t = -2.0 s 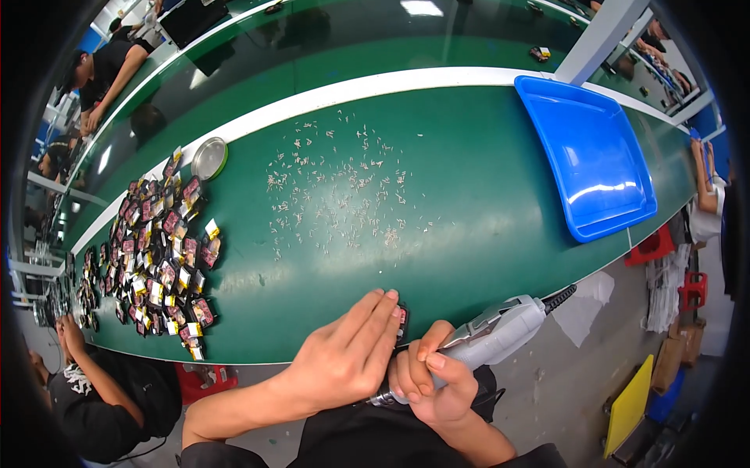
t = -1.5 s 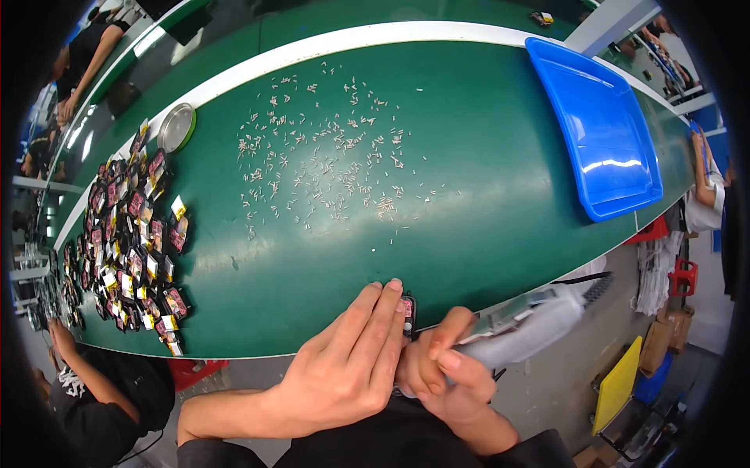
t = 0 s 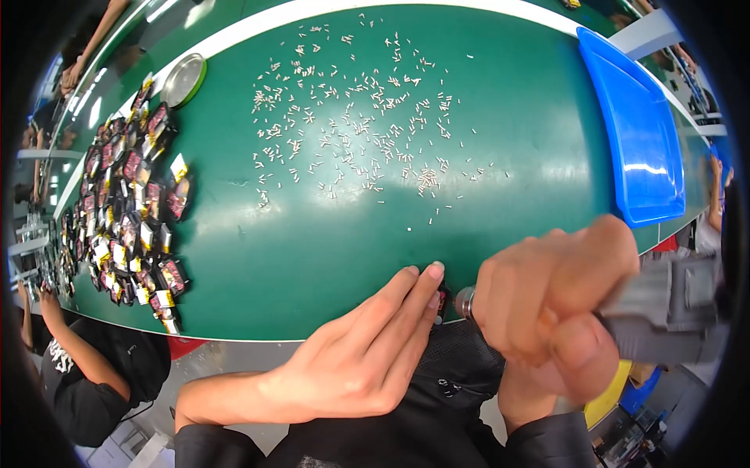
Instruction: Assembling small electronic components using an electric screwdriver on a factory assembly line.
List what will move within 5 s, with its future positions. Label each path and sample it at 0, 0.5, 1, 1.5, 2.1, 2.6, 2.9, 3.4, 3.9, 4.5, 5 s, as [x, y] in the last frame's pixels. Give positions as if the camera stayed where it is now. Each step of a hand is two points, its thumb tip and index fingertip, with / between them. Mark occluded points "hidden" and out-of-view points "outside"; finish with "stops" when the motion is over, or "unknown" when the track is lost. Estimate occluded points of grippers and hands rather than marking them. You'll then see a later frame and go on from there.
silver electric screwdriver: [627, 314] [652, 299] [610, 262] [604, 269] [598, 260] [641, 314] [640, 318] [641, 319] [639, 329] [620, 291] [615, 284]
left hand: [397, 334]/[413, 298] [389, 334]/[411, 295] [87, 218]/[77, 194] [247, 108]/[249, 89] [254, 166]/[249, 167] [443, 332]/[442, 337] [456, 331]/[457, 334] [467, 339]/[466, 345] [468, 332]/[463, 335] [499, 315]/[507, 301] outside
right hand: [559, 333]/[564, 305] [612, 312]/[592, 286] [585, 258]/[573, 254] [577, 271]/[570, 261] [560, 264]/[555, 256] [626, 298]/[627, 292] [630, 303]/[627, 298] [637, 310]/[633, 304] [650, 313]/[643, 310] [629, 275]/[627, 272] [593, 269]/[585, 262]

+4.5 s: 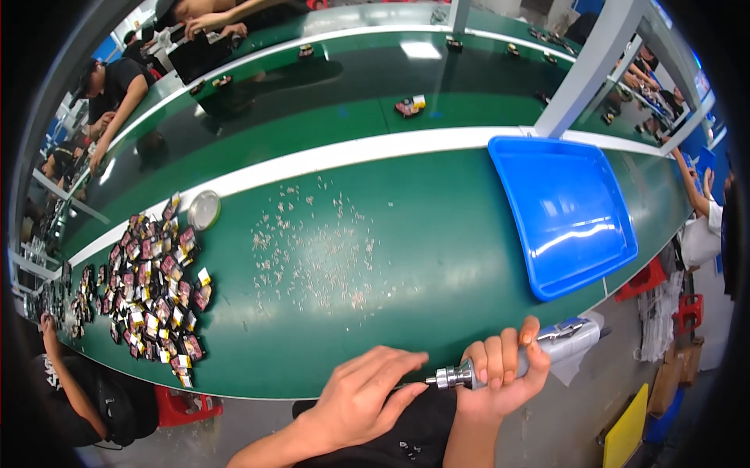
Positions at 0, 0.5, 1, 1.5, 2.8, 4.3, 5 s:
silver electric screwdriver: [527, 355] [523, 351] [519, 336] [526, 342] [495, 382] [513, 368] [517, 332]
small black and pink component with yellow tag: [410, 106] [412, 104] [408, 111] [405, 240] [396, 365] hidden hidden
left hand: [417, 380]/[418, 369] [408, 118]/[394, 112] [397, 122]/[395, 103] [361, 260]/[401, 222] [369, 388]/[388, 362] [364, 391]/[379, 370] [179, 326]/[181, 288]
right hand: [537, 341]/[530, 339] [495, 343]/[488, 339] [488, 331]/[483, 328] [509, 339]/[501, 339] [467, 388]/[459, 383] [469, 386]/[478, 374] [499, 330]/[492, 327]

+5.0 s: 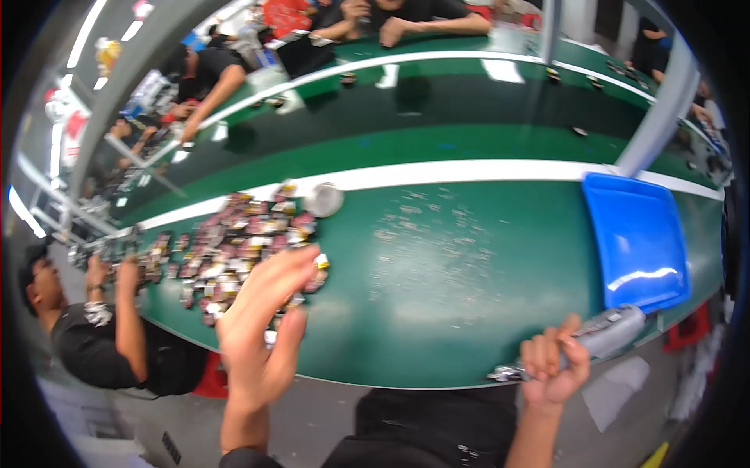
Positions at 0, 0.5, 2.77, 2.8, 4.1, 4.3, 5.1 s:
silver electric screwdriver: [586, 342] [576, 345] [577, 346] [578, 346] [578, 347] [575, 346] [573, 372]
left hand: [300, 302]/[313, 266] [463, 465]/[433, 467] [379, 347]/[367, 352] [391, 320]/[381, 328] [357, 266]/[356, 259] [353, 262]/[359, 253] [438, 393]/[441, 401]
right hand: [571, 338]/[566, 335] [559, 345]/[552, 340] [568, 341]/[561, 338] [570, 341]/[563, 338] [571, 342]/[565, 336] [570, 341]/[564, 336] [589, 356]/[586, 353]

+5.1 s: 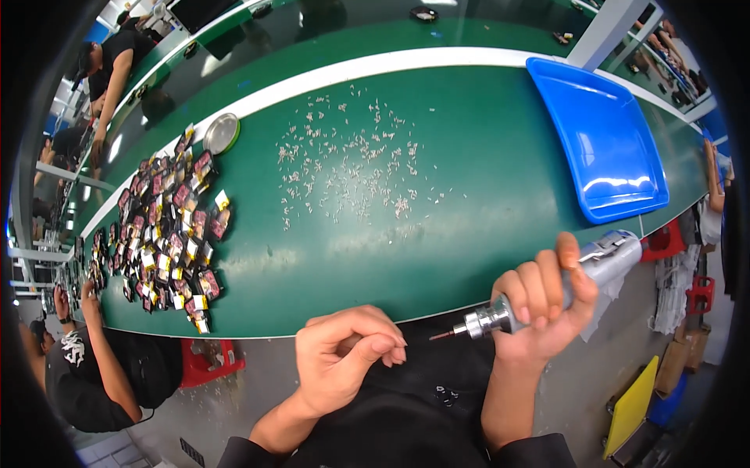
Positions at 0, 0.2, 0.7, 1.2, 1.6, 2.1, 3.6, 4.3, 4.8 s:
silver electric screwdriver: [562, 287] [567, 314] [572, 326] [570, 305] [566, 273] [560, 266] [550, 307] [633, 281] [619, 246]
small black and pink component: [424, 14] [424, 14] [424, 14] [424, 14] [424, 14] [379, 18] [530, 267] [518, 265] [512, 262]
tiny silver screw: [405, 344] [419, 360] [423, 361] [439, 340] hidden hidden hidden hidden hidden
left hand: [388, 334]/[397, 343] [391, 345]/[408, 360] [412, 352]/[422, 366] [431, 332]/[438, 333] [340, 164]/[339, 172] [377, 38]/[367, 14] [477, 294]/[493, 273] [474, 305]/[492, 278] [480, 308]/[494, 276]
right hand: [580, 265]/[576, 260] [596, 286]/[595, 278] [606, 307]/[592, 300] [591, 285]/[585, 280] [562, 260]/[553, 256] [535, 257]/[525, 252] [522, 315]/[511, 313] [633, 292]/[620, 290] [635, 234]/[625, 243]

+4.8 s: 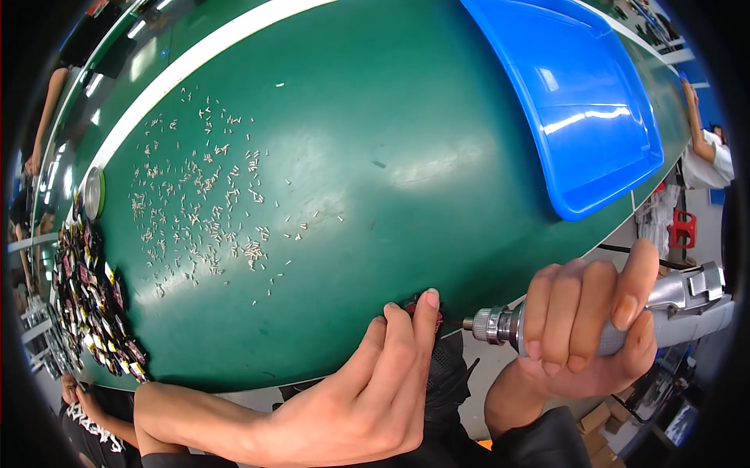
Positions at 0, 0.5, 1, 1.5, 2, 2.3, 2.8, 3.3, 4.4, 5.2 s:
silver electric screwdriver: [615, 322] [637, 359] [607, 397] [549, 293] [537, 287] [538, 287] [535, 291] [540, 288] [531, 299] [531, 318]
small black and pink component: [431, 314] [442, 323] [137, 371] [50, 352] hidden hidden hidden hidden hidden hidden
left hand: [395, 364]/[411, 321] [393, 357]/[405, 330] [383, 355]/[394, 326] [72, 325]/[57, 317] [71, 293]/[56, 276] [71, 291]/[61, 274] [72, 307]/[71, 299] [71, 332]/[74, 316] [146, 297]/[131, 279] [147, 318]/[143, 321]
right hand: [648, 314]/[626, 311] [609, 383]/[595, 355] [506, 450]/[516, 404] [536, 276]/[519, 282] [521, 275]/[505, 279] [520, 270]/[509, 279] [527, 271]/[515, 280] [534, 269]/[519, 278] [537, 280]/[522, 287] [539, 304]/[517, 314]

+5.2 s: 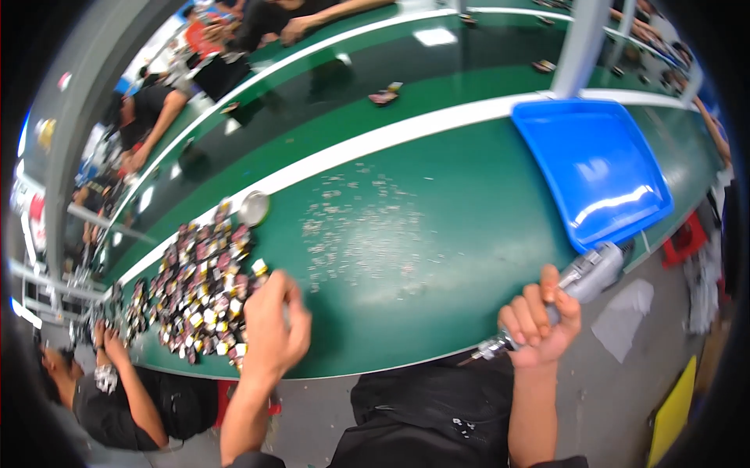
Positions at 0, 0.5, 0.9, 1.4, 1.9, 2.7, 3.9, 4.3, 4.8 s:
silver electric screwdriver: [560, 298] [537, 346] [543, 360] [545, 357] [559, 319] [555, 295] [527, 347] [532, 341] [570, 307]
small black and pink component with yellow tag: [384, 95] [384, 95] [384, 95] [384, 95] [384, 95] [335, 110] [479, 329] [471, 334] [468, 341]
tiny silver screw: hidden [425, 388] [417, 389] [434, 386] [442, 355] hidden hidden hidden hidden
left hand: [295, 299]/[292, 300] [411, 379]/[418, 387] [409, 387]/[428, 397] [429, 381]/[427, 387] [370, 325]/[378, 311] [335, 122]/[328, 103] [451, 349]/[465, 329] [445, 357]/[461, 330] [438, 361]/[454, 339]
right hand: [563, 289]/[551, 296] [572, 320]/[558, 324] [575, 334]/[560, 334] [572, 337]/[559, 337] [578, 297]/[566, 300] [544, 287]/[531, 288] [505, 354]/[497, 354] [518, 348]/[507, 348] [584, 302]/[576, 307]

